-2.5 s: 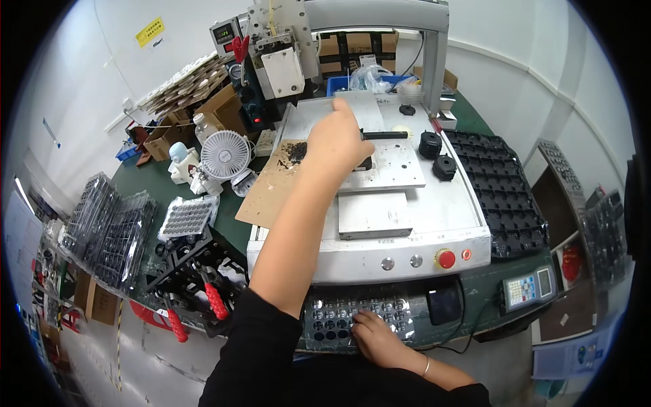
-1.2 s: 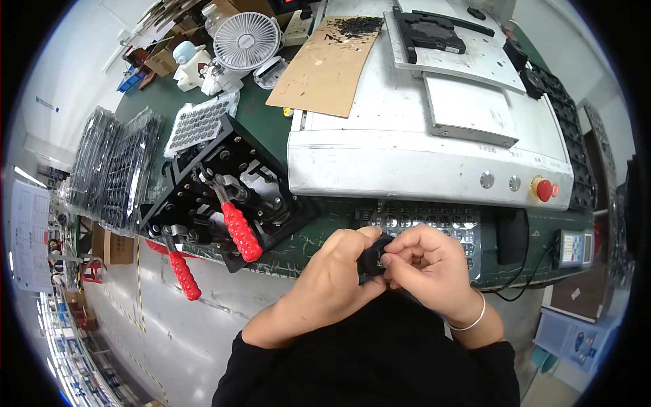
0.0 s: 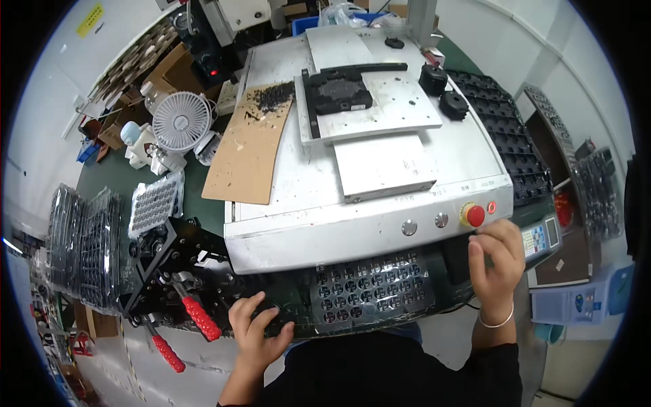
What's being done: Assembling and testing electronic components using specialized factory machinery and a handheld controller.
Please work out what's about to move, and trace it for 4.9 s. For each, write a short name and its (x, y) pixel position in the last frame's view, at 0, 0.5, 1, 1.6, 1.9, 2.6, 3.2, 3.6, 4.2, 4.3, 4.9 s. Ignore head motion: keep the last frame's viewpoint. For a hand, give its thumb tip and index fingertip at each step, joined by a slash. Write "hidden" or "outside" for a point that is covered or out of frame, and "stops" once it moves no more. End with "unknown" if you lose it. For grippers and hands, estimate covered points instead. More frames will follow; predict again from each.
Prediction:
black round plastic housing: (455, 103) (452, 101) (343, 86) (335, 80) stops
brown cardboard sheet with black scraps: (250, 143) (257, 144) (256, 144) (254, 141) (260, 139) (257, 139) (149, 181) hidden hidden hidden (257, 119)
left hand: (289, 323)/(274, 311) (271, 94)/(240, 83) (278, 135)/(248, 126) (288, 135)/(256, 122) (301, 138)/(268, 122) (306, 157)/(242, 120) (209, 74)/(210, 7) unknown
right hand: (476, 242)/(480, 238) (447, 102)/(460, 89) (334, 99)/(343, 78) unknown

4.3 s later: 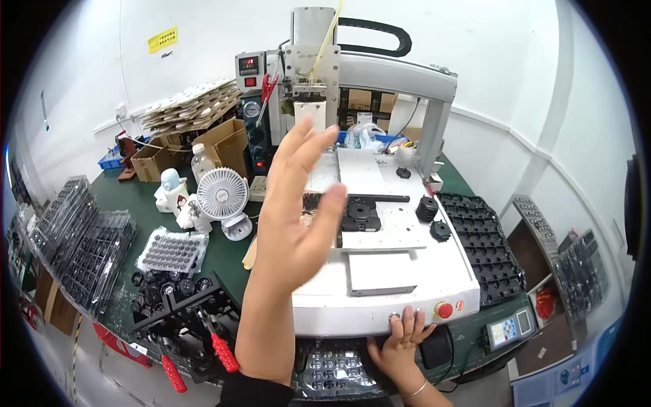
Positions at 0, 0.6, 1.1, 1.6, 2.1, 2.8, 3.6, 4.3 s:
black round plastic housing: (360, 210) (360, 210) (360, 210) (360, 210) (360, 210) (360, 210) (364, 200) (318, 249)
black round plastic housing: (428, 206) (428, 206) (428, 206) (424, 206) (416, 176) (404, 183) (388, 188) (359, 204)
brown cardboard sheet with black scraps: hidden (291, 220) (284, 233) (292, 238) stops
left hand: (338, 189)/(326, 130) (309, 234)/(268, 204) (307, 243)/(267, 219) (323, 248)/(282, 221) (319, 241)/(286, 220) (313, 232)/(289, 206) (362, 221)/(343, 207) (329, 258)/(295, 225)
right hand: (374, 337)/(395, 318) (447, 331)/(461, 304) (447, 271)/(456, 252) (431, 211)/(443, 198) (421, 166)/(407, 167) (405, 182)/(404, 183) (388, 188)/(385, 179) (366, 208)/(362, 193)

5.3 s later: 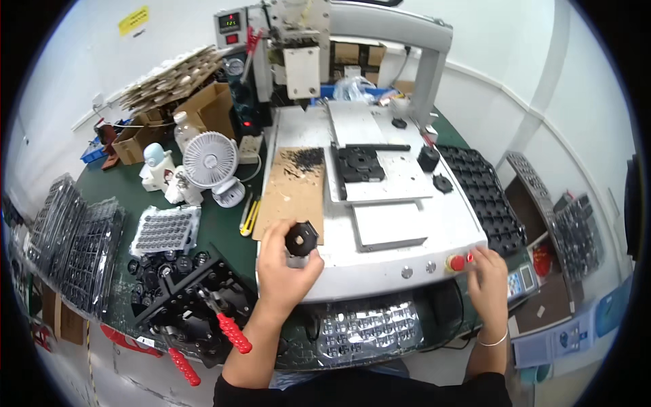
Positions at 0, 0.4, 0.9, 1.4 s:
black round plastic housing: (300, 239) (330, 327) (337, 350) (345, 355)
left hand: (311, 250)/(292, 220) (338, 343)/(314, 294) (345, 363)/(329, 330) (355, 372)/(338, 342)
right hand: (470, 272)/(469, 248) (444, 298)/(447, 281) (382, 343)/(384, 333) (358, 355)/(355, 355)

